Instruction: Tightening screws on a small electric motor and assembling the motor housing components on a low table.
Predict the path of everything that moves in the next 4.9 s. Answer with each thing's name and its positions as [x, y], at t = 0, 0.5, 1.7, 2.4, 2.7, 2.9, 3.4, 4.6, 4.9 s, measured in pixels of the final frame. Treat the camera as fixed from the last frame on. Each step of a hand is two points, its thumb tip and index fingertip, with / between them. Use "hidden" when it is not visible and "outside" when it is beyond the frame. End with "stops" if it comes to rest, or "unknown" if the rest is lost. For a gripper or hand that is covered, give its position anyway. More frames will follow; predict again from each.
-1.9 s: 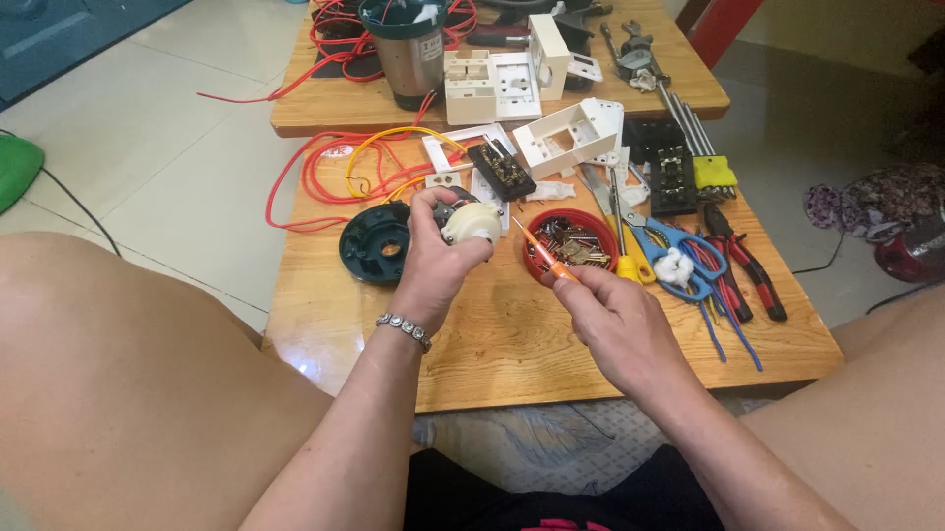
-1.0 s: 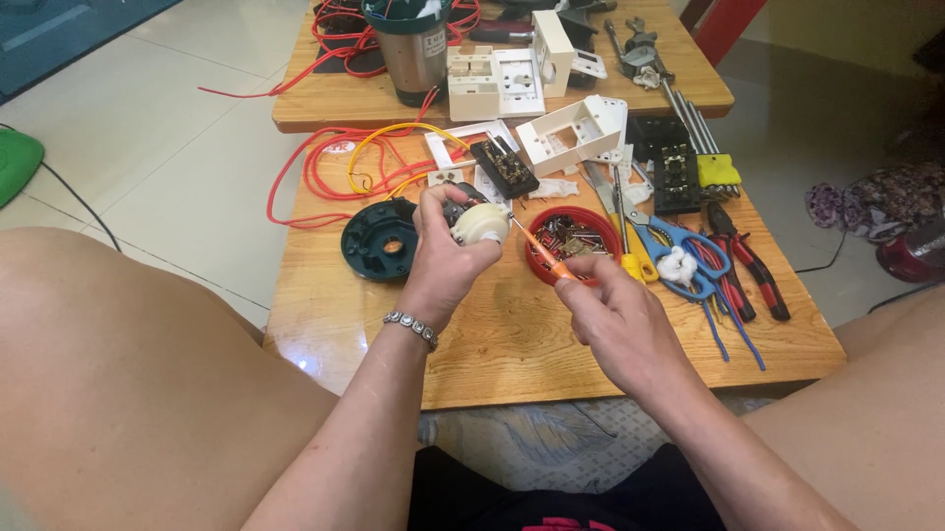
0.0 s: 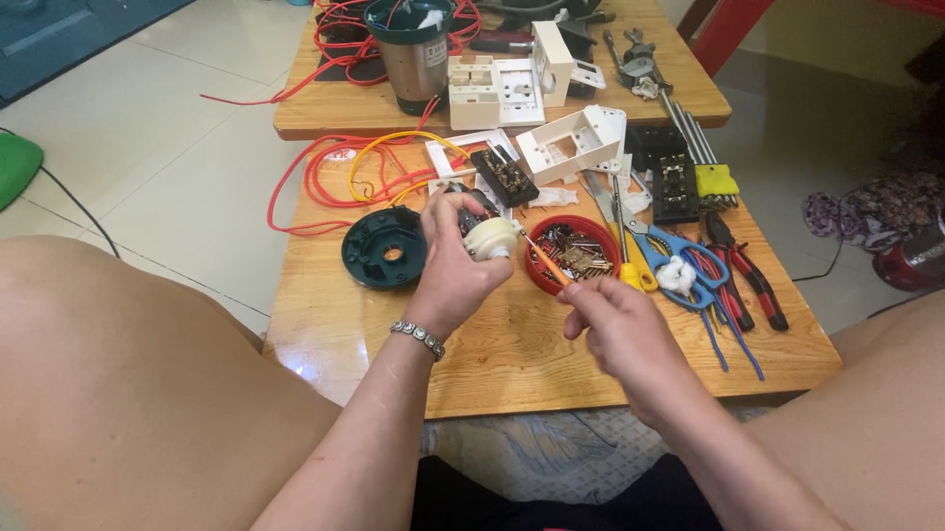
small electric motor with cream gear housing: [486, 232] [490, 233] [493, 232] [494, 234] [495, 234] [497, 235] [501, 234] stops
orange tester screwdriver: [563, 279] [568, 279] [565, 278] [574, 291] [574, 287] [572, 283] [579, 284] [580, 292] [589, 297]
right hand: [577, 289]/[561, 301] [563, 299]/[566, 296] [575, 289]/[568, 300] [586, 284]/[576, 295] [562, 304]/[567, 280] [576, 289]/[571, 279] [565, 301]/[567, 286] [582, 280]/[566, 283] [587, 284]/[579, 288]

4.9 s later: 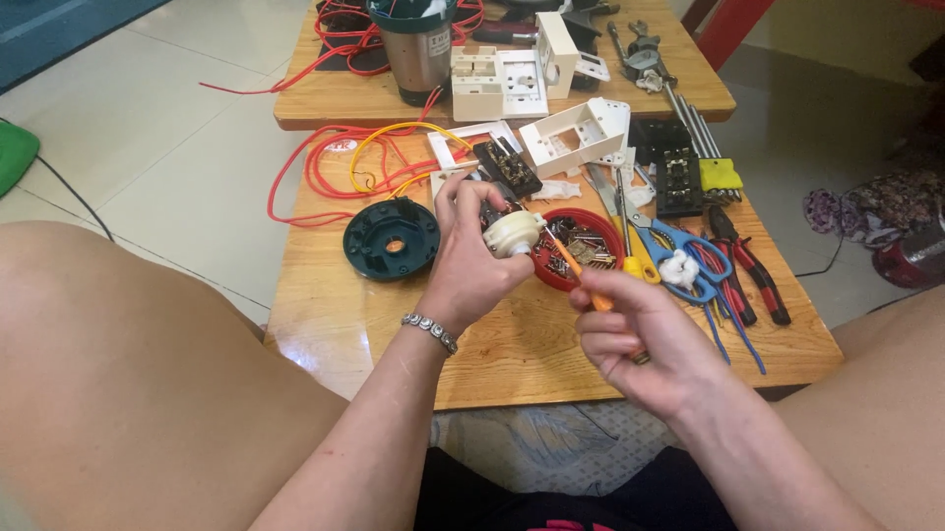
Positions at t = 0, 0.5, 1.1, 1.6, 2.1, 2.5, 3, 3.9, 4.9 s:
small electric motor with cream gear housing: [509, 227] [512, 228] [512, 231] [513, 229] [515, 226] [518, 225] [521, 220] [555, 255] [555, 286]
orange tester screwdriver: [592, 289] [599, 291] [604, 294] [591, 282] [608, 288] [610, 287] [604, 297] [615, 285] [594, 273]
left hand: [521, 255]/[498, 203] [524, 257]/[501, 205] [527, 261]/[503, 207] [524, 259]/[502, 208] [530, 256]/[503, 205] [532, 256]/[502, 205] [549, 224]/[495, 198] [597, 283]/[550, 189] [590, 337]/[560, 248]
right hand: [590, 276]/[582, 279] [602, 265]/[593, 274] [604, 268]/[592, 276] [588, 277]/[582, 267] [614, 260]/[609, 263] [614, 254]/[596, 251] [591, 249]/[567, 265] [596, 239]/[587, 259] [564, 282]/[567, 257]

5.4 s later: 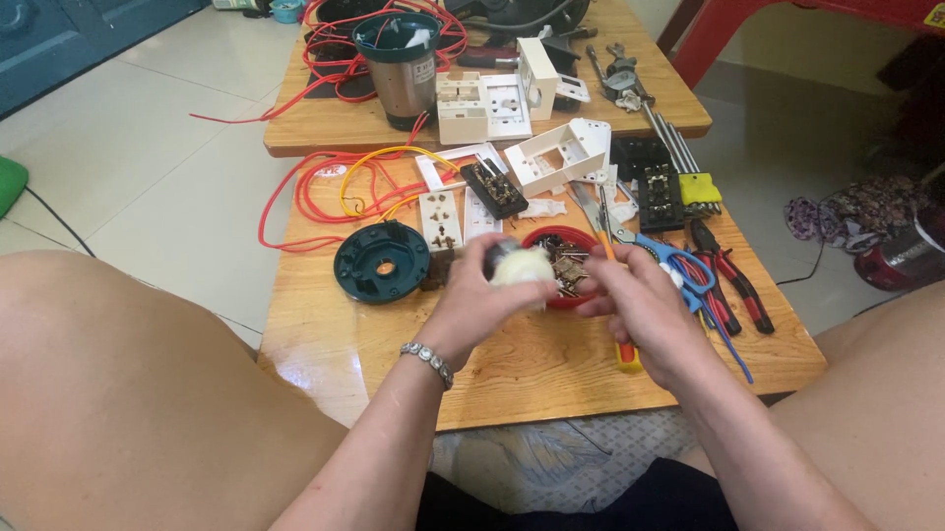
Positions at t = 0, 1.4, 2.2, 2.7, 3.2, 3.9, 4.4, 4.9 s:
small electric motor with cream gear housing: [517, 268] [483, 239] [482, 240] [478, 238] [480, 241] [484, 246] stops
orange tester screwdriver: [614, 288] [557, 285] [563, 310] [549, 292] [556, 304] [558, 314] [549, 299] [551, 301]
left hand: [552, 291]/[508, 238] [518, 262]/[465, 197] [512, 266]/[472, 193] [502, 262]/[463, 197] [502, 264]/[469, 196] [505, 266]/[470, 201] stops
right hand: [589, 262]/[596, 256] [566, 301]/[555, 281] [562, 289]/[547, 294] [550, 308]/[547, 290] [532, 315]/[536, 299] [562, 295]/[532, 302] [556, 306]/[545, 295] [547, 309]/[546, 301]

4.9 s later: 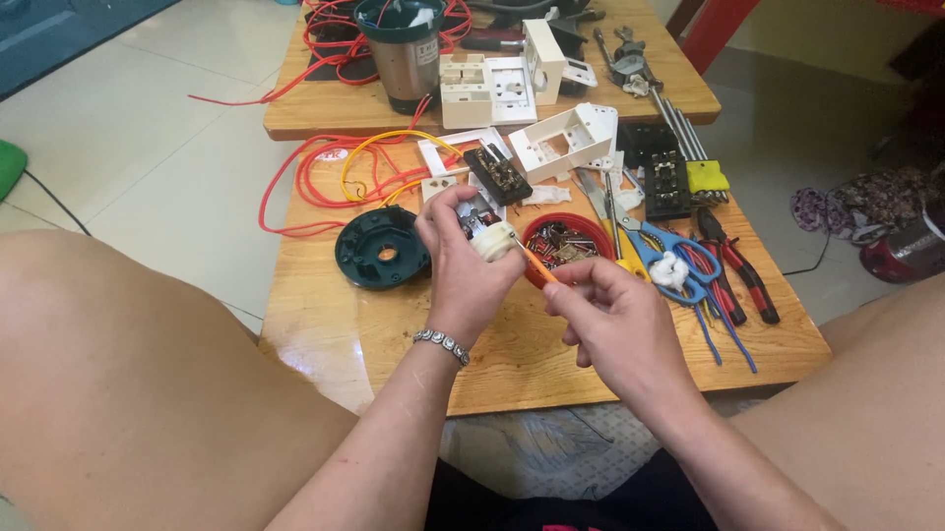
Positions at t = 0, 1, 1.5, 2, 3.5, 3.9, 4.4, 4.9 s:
orange tester screwdriver: [555, 285] [565, 296] [572, 296] [563, 287] [556, 282] [544, 282] [556, 301] [539, 286]
right hand: [551, 293]/[550, 285] [562, 284]/[545, 274] [578, 277]/[542, 270] [554, 299]/[550, 269] [551, 296]/[544, 269] [549, 283]/[531, 268] [566, 277]/[526, 276] [545, 289]/[536, 278]

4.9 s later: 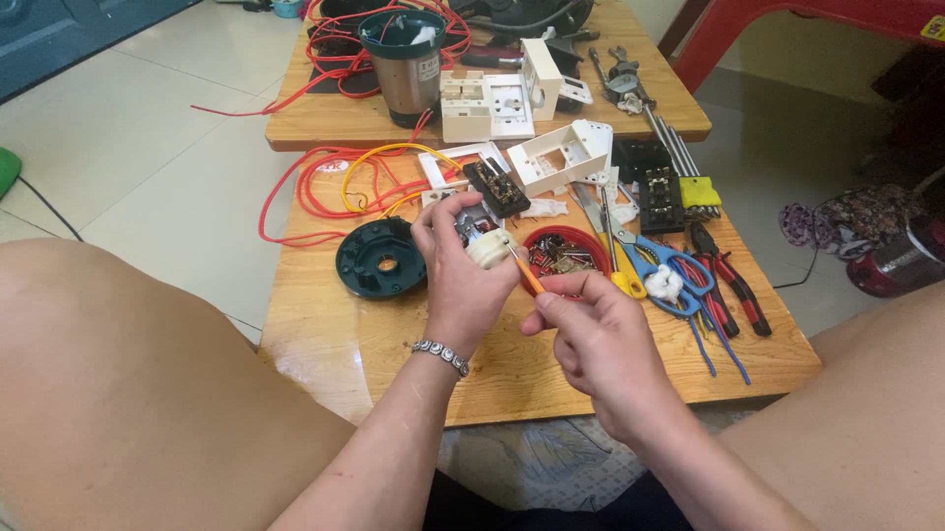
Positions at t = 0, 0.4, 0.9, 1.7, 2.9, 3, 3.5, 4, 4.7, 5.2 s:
small electric motor with cream gear housing: [483, 239] [483, 237] [487, 238] [492, 235] [551, 278] [546, 275] [500, 237] stops
orange tester screwdriver: [542, 295] [561, 309] [565, 316] [608, 306] [604, 301] [605, 301] [597, 280] [570, 289] stops
left hand: [517, 258]/[475, 200] [518, 257]/[474, 197] [518, 263]/[479, 197] [532, 243]/[481, 192] [600, 317]/[546, 234] [591, 312]/[542, 239] [542, 252]/[483, 203] [531, 258]/[482, 196] stops
right hand: [547, 298]/[539, 288] [567, 288]/[537, 284] [556, 293]/[545, 290] [590, 264]/[572, 265] [611, 241]/[574, 251] [601, 245]/[574, 251] [585, 307]/[591, 252] [569, 301]/[568, 282] stops

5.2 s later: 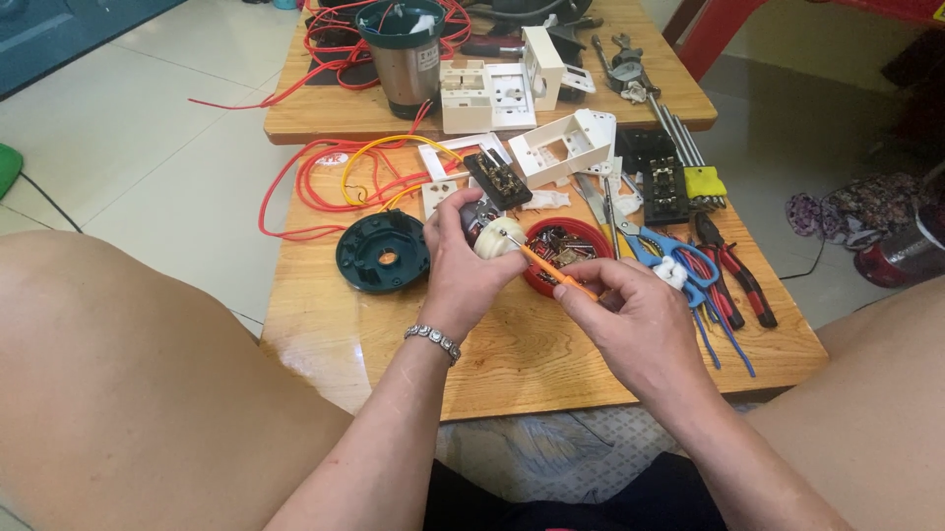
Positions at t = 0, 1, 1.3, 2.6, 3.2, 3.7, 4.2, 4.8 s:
orange tester screwdriver: [567, 282] [566, 282] [559, 280] [560, 284] [555, 290] [562, 302] [559, 285] [562, 292]
left hand: [524, 256]/[479, 189] [522, 258]/[482, 190] [524, 260]/[483, 189] [514, 261]/[480, 186] [509, 270]/[474, 199] stops
right hand: [564, 296]/[563, 278] [562, 294]/[563, 278] [570, 285]/[561, 279] [561, 300]/[557, 297] [563, 306]/[565, 300] [581, 300]/[561, 302] [569, 292]/[556, 288] [564, 303]/[556, 287]

